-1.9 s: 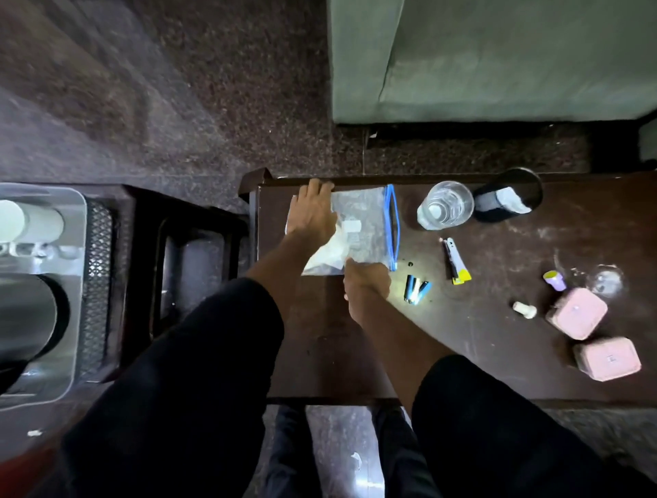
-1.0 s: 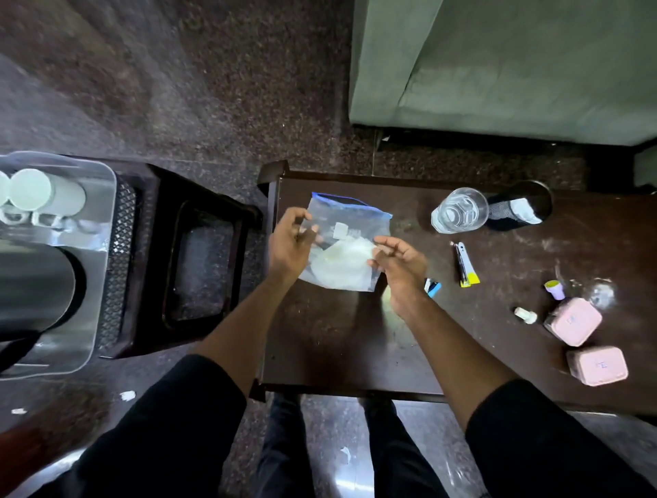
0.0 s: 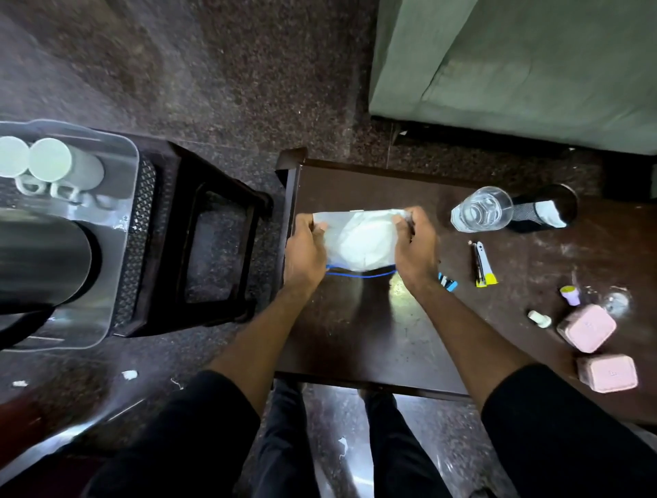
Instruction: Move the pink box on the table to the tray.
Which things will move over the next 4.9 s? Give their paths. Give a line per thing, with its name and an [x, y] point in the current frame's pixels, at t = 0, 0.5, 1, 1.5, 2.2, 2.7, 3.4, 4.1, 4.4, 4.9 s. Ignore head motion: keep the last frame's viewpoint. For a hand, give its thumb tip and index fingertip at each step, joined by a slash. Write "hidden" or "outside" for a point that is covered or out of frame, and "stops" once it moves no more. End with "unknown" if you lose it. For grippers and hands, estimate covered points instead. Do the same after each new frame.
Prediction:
clear zip bag with white contents: [360, 242] [298, 213] [114, 187] [85, 190] [91, 193] [92, 191] [113, 198] stops
pink lidded box: [609, 373] [609, 373] [609, 373] [609, 373] [609, 373] [609, 373] [609, 373] [609, 373] [609, 373] [616, 354]
left hand: [318, 225]/[315, 228] [282, 206]/[251, 191] [88, 221]/[55, 192] [67, 234]/[74, 215] [101, 231]/[107, 215] [115, 227]/[109, 200] [201, 201]/[212, 185] [483, 279]/[494, 276] [559, 318]/[572, 317] [599, 335]/[581, 312]
right hand: [401, 218]/[401, 226] [326, 171]/[332, 181] [142, 164]/[145, 144] [108, 154]/[93, 155] [104, 182]/[102, 173] [112, 194]/[113, 191] [233, 203]/[233, 211] [496, 297]/[489, 296] [581, 340]/[582, 333] [591, 352]/outside

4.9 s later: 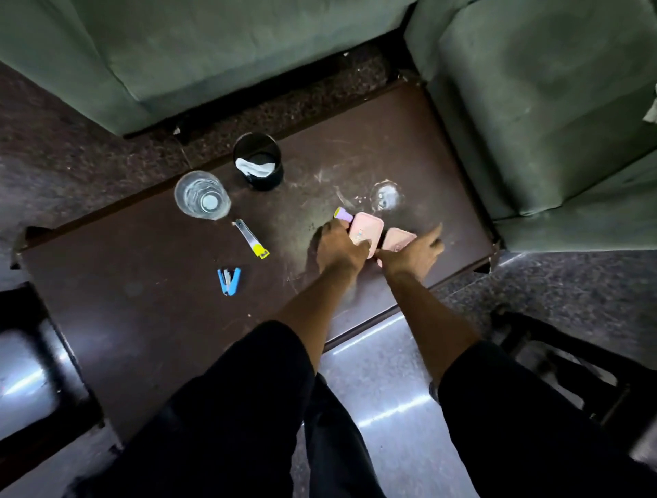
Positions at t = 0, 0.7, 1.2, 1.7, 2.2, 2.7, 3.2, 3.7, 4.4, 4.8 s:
pink lidded box: [365, 232] [346, 251] [194, 273] outside outside outside outside outside stops
pink lidded box: [397, 242] [380, 250] [252, 273] outside outside outside outside outside stops
left hand: [366, 240]/[350, 227] [343, 260]/[326, 254] [190, 294]/[192, 303] outside outside outside outside outside outside outside
right hand: [377, 254]/[434, 232] [378, 253]/[394, 241] [249, 274]/[255, 260] outside outside outside outside outside outside outside

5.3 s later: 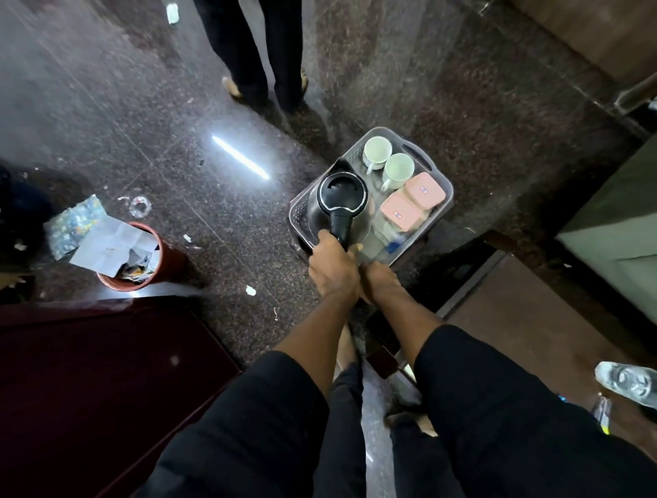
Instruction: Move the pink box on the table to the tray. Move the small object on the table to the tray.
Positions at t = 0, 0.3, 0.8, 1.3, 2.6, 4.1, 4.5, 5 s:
small blue stapler: hidden hidden hidden hidden [578, 416] [394, 265] [378, 259] [375, 261]
yellow and silver nail clipper: [603, 413] [603, 413] [603, 413] [603, 413] [611, 417] [417, 254] [381, 234] [382, 235]
left hand: [356, 244]/[332, 245] [359, 221]/[331, 243] [356, 224]/[336, 247] [370, 259]/[328, 266] [577, 422]/[569, 400] [394, 279]/[385, 259] [379, 275]/[369, 260] [365, 255]/[360, 256]
right hand: [362, 281]/[364, 275] [351, 287]/[362, 278] [360, 281]/[360, 273] [383, 272]/[385, 266] [624, 428]/[626, 433] [437, 261]/[423, 248] [395, 232]/[390, 223] [389, 232]/[383, 232]

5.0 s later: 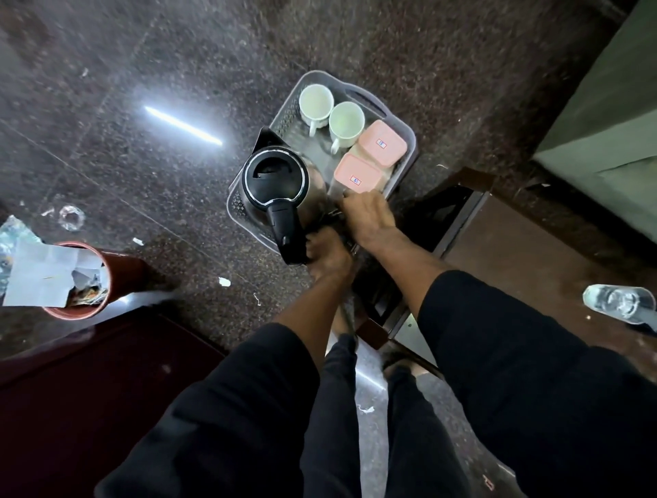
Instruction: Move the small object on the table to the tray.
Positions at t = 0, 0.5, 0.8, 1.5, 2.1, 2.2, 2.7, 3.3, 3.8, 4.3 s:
small white and red stamp: hidden [578, 368] [578, 368] [578, 368] [589, 369] [589, 369] [539, 346] [413, 211] [308, 101] [290, 138]
small purple and yellow stamp: [645, 393] [645, 393] [645, 393] [645, 393] [624, 390] [609, 391] [545, 356] [442, 223] [343, 156] hidden
left hand: [328, 236]/[323, 236] [353, 245]/[346, 234] [401, 258]/[407, 249] [594, 381]/[589, 375] [589, 374]/[597, 362] [590, 373]/[596, 361] [545, 354]/[545, 345] [413, 228]/[415, 216] [303, 116]/[311, 98] [286, 143]/[297, 137]
right hand: [349, 205]/[342, 205] [359, 223]/[354, 211] [421, 251]/[417, 244] [602, 399]/[593, 390] [623, 403]/[623, 386] [610, 403]/[611, 389] [550, 360]/[545, 354] [446, 226]/[440, 227] [349, 158]/[347, 161] [318, 156]/[317, 158]

